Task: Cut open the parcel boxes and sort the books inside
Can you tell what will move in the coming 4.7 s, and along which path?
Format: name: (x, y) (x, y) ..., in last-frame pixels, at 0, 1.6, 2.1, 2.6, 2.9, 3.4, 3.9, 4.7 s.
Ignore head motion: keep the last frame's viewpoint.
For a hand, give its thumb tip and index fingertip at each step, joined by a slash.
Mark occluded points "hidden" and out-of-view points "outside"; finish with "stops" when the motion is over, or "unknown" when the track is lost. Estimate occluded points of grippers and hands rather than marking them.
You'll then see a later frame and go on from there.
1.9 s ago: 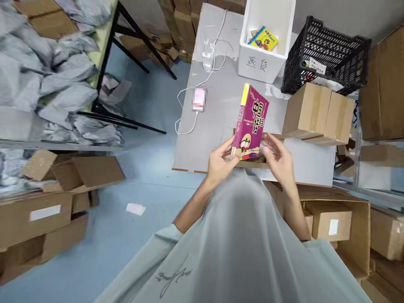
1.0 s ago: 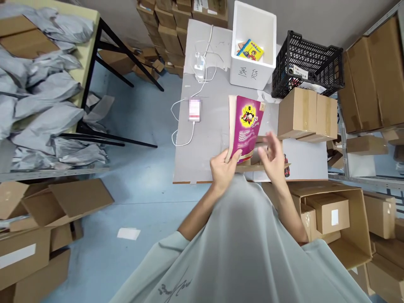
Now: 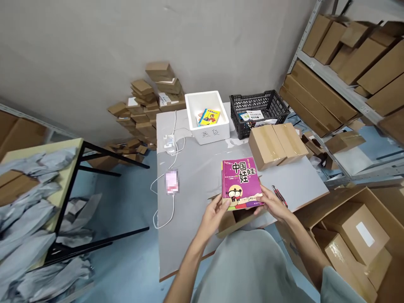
purple paperback book: (242, 183) (249, 117) stops
open empty cardboard box: (236, 219) (244, 204) (166, 286) outside outside hidden hidden hidden
left hand: (232, 198)/(235, 191) (237, 221)/(224, 214) outside outside unknown
right hand: (253, 197)/(246, 183) (259, 209)/(263, 186) (194, 260)/(200, 224) outside outside unknown

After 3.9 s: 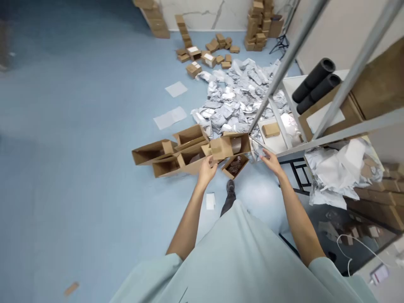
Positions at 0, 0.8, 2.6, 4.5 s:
left hand: (217, 165)/(215, 157) (326, 299)/(323, 288) outside outside
right hand: (258, 155)/(260, 150) outside unknown

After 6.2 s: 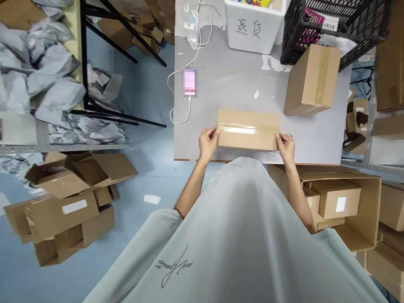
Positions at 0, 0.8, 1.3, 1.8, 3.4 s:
taped cardboard parcel box: (248, 130) (247, 133) (246, 122) (248, 122) (257, 119)
left hand: (220, 130)/(219, 128) (227, 149)/(223, 139) (224, 141)/(220, 134) (221, 135)/(222, 135) (226, 120)/(233, 125)
right hand: (276, 134)/(274, 134) (263, 148)/(265, 144) (270, 140)/(268, 134) (275, 135)/(272, 132) (287, 131)/(289, 124)

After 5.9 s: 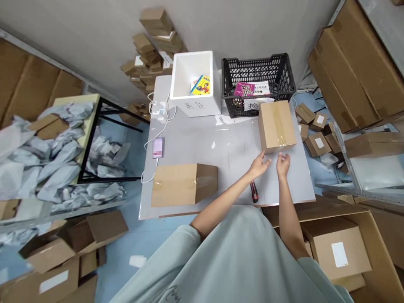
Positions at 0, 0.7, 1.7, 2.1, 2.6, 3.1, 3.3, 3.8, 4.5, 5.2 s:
taped cardboard parcel box: (184, 184) (182, 184) (213, 185) (198, 188) (199, 188) (200, 188) (200, 189) (201, 189) (202, 187) (202, 185)
red and black utility knife: (254, 191) (236, 183) (229, 185) (184, 194) (175, 197) (166, 202) (163, 203) (192, 195) (241, 181) (214, 185)
left hand: (272, 160)/(268, 151) (163, 185)/(155, 175) (182, 187)/(189, 183) (169, 207)/(172, 188) (171, 209)/(176, 190) (172, 208)/(177, 189) (171, 209)/(177, 189) (167, 209)/(176, 189) (178, 200)/(176, 186) (188, 193)/(173, 181)
right hand: (278, 152)/(283, 153) (233, 181)/(237, 182) (225, 185)/(235, 183) (190, 198)/(189, 185) (184, 196)/(181, 193) (173, 203)/(170, 198) (172, 203)/(166, 200) (200, 197)/(193, 192) (247, 186)/(242, 173) (225, 185)/(213, 182)

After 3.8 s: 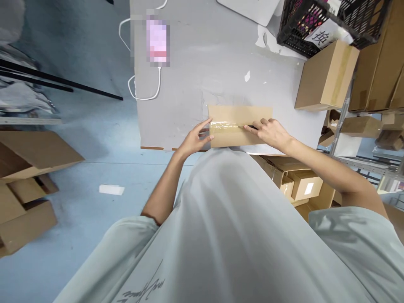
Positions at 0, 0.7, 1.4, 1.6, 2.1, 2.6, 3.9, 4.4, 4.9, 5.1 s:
taped cardboard parcel box: (240, 126) (234, 125) (233, 122) (234, 122) (236, 121) (227, 125) (256, 120) stops
red and black utility knife: (252, 129) (294, 128) (272, 125) (273, 124) (283, 125) (286, 123) (274, 133) (240, 132) (233, 127) (235, 136)
left hand: (215, 137)/(212, 118) (220, 131)/(210, 115) (228, 127)/(205, 107) (230, 125)/(208, 108) (235, 124)/(213, 113) (219, 125)/(201, 108) (234, 111)/(235, 100) stops
right hand: (259, 132)/(242, 126) (294, 134)/(289, 121) (272, 128)/(258, 122) (273, 127)/(258, 120) (278, 130)/(265, 121) (278, 129)/(282, 130) (264, 137)/(273, 137) (243, 141)/(246, 127) (238, 138)/(242, 118) (245, 155)/(242, 142)

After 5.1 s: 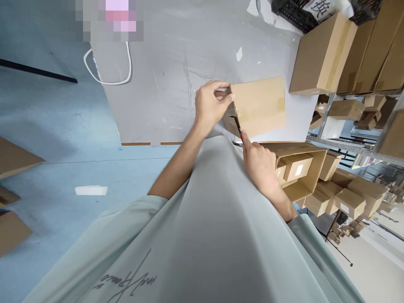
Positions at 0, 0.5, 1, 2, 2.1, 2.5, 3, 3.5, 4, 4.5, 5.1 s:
taped cardboard parcel box: (254, 108) (255, 107) (256, 103) (252, 103) (252, 103) (253, 103) (253, 103) (259, 105) (215, 114) (237, 114) (234, 112)
red and black utility knife: (239, 127) (283, 124) (288, 118) (283, 111) (283, 111) (282, 112) (282, 104) (298, 125) (259, 112) (275, 116) (228, 120)
left hand: (234, 96)/(231, 85) (235, 96)/(227, 80) (280, 113)/(279, 103) (275, 113)/(277, 101) (275, 113)/(277, 101) (278, 113)/(279, 99) (277, 112)/(277, 100) (258, 110)/(253, 89) (173, 115)/(161, 109) (202, 106)/(204, 104) (217, 128)/(212, 103)
right hand: (247, 146)/(242, 132) (281, 131)/(284, 115) (287, 123)/(289, 108) (284, 117)/(284, 102) (285, 116)/(284, 103) (280, 118)/(283, 102) (280, 114)/(283, 97) (296, 129)/(298, 118) (252, 109)/(256, 116) (269, 118)/(271, 119) (227, 123)/(235, 122)

